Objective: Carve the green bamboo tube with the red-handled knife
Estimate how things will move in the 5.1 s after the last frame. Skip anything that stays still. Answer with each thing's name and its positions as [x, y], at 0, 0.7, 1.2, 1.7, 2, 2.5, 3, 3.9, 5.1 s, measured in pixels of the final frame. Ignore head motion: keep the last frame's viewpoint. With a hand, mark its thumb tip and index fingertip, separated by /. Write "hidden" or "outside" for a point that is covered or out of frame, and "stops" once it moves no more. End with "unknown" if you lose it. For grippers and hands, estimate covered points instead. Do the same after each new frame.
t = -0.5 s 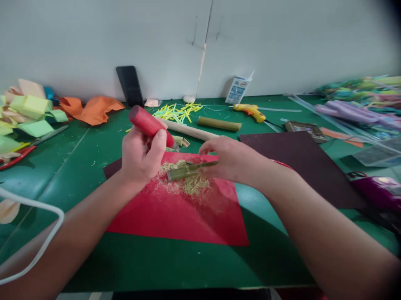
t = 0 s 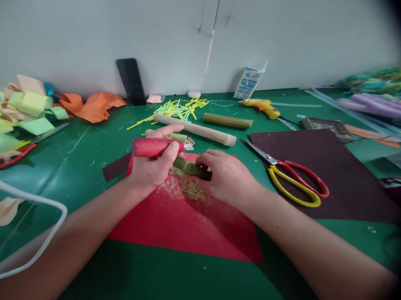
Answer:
red-handled knife: [160, 148] [161, 155] [162, 152] [164, 154] [166, 163] [161, 153] [162, 150] [163, 150] [159, 144]
left hand: [178, 140]/[182, 130] [186, 151]/[190, 157] [187, 152]/[187, 161] [188, 155]/[186, 166] [190, 158]/[186, 168] [186, 158]/[179, 167] [187, 154]/[182, 164] [188, 154]/[181, 163] [185, 153]/[180, 162]

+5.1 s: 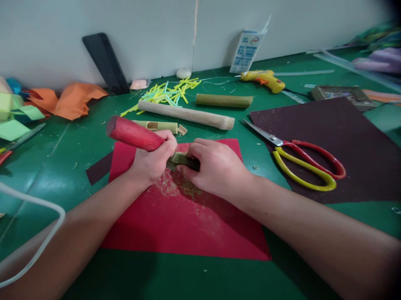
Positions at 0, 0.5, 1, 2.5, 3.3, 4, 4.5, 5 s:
red-handled knife: [140, 137] [148, 146] [146, 138] [147, 137] [141, 134] [146, 134] [152, 139] [151, 134]
left hand: [173, 144]/[168, 155] [179, 145]/[172, 156] [175, 142]/[171, 154] [176, 146]/[167, 157] [173, 145]/[166, 155] [177, 141]/[174, 154] stops

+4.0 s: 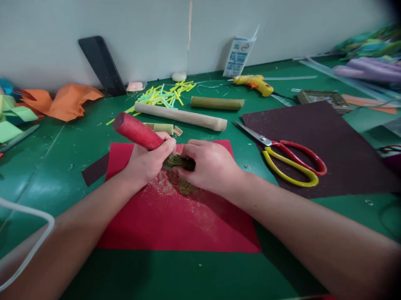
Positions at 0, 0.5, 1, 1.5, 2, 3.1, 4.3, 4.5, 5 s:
red-handled knife: [142, 135] [148, 139] [148, 135] [138, 135] [150, 138] [139, 137] [148, 139] [147, 142] [137, 129]
left hand: [173, 141]/[170, 154] [177, 141]/[168, 154] [175, 143]/[168, 155] [170, 145]/[160, 157] [175, 144]/[168, 155] [170, 145]/[163, 156] [176, 143]/[168, 156] [175, 143]/[168, 156] [169, 143]/[160, 155]

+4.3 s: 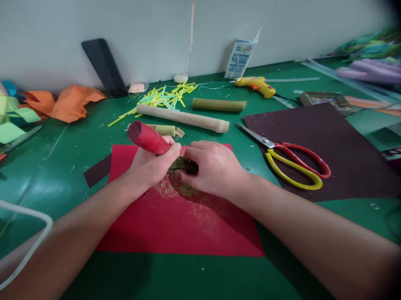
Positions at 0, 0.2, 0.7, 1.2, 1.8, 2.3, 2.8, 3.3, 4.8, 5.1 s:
red-handled knife: [151, 141] [149, 143] [140, 131] [148, 135] [150, 139] [147, 141] [154, 152] [136, 136] [149, 132] [146, 137]
left hand: [178, 145]/[170, 157] [177, 145]/[171, 158] [171, 144]/[163, 157] [175, 146]/[167, 158] [175, 145]/[168, 158] [177, 144]/[170, 158] [180, 147]/[170, 161] [170, 144]/[162, 158] [177, 150]/[164, 160] [175, 143]/[167, 156]

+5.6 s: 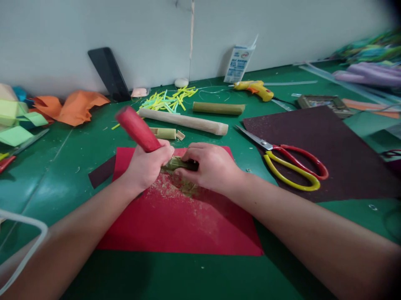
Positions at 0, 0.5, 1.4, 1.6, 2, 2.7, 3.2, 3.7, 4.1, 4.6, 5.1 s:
red-handled knife: [142, 133] [157, 143] [153, 140] [156, 143] [142, 136] [144, 156] [174, 195] [253, 143] [246, 145] [236, 146] [229, 137]
green bamboo tube: [180, 164] [185, 165] [184, 165] [185, 165] [183, 164] [189, 165] [194, 165] [198, 165] [194, 166] stops
left hand: [175, 149]/[163, 160] [179, 147]/[172, 158] [178, 146]/[171, 157] [180, 147]/[173, 158] [174, 143]/[165, 158] [177, 140]/[176, 135] [199, 176]/[195, 130] [190, 166]/[185, 162] [191, 169]/[188, 164] [190, 168]/[188, 163] [193, 167]/[187, 165]
right hand: [178, 170]/[185, 167] [179, 169]/[185, 166] [179, 170]/[186, 166] [179, 171]/[186, 166] [180, 171]/[186, 165] [185, 169]/[182, 158] [188, 174]/[174, 162] [210, 130]/[210, 135] [202, 139]/[202, 147] [190, 146]/[199, 153] [195, 145]/[200, 154]

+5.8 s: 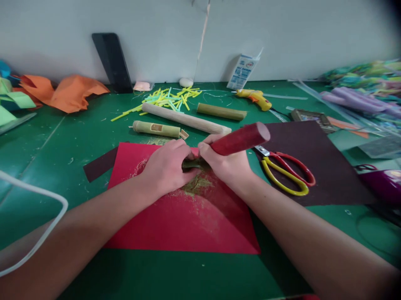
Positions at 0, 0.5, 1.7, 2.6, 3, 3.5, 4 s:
red-handled knife: [234, 142] [229, 138] [230, 132] [235, 132] [236, 136] [232, 136] [232, 134]

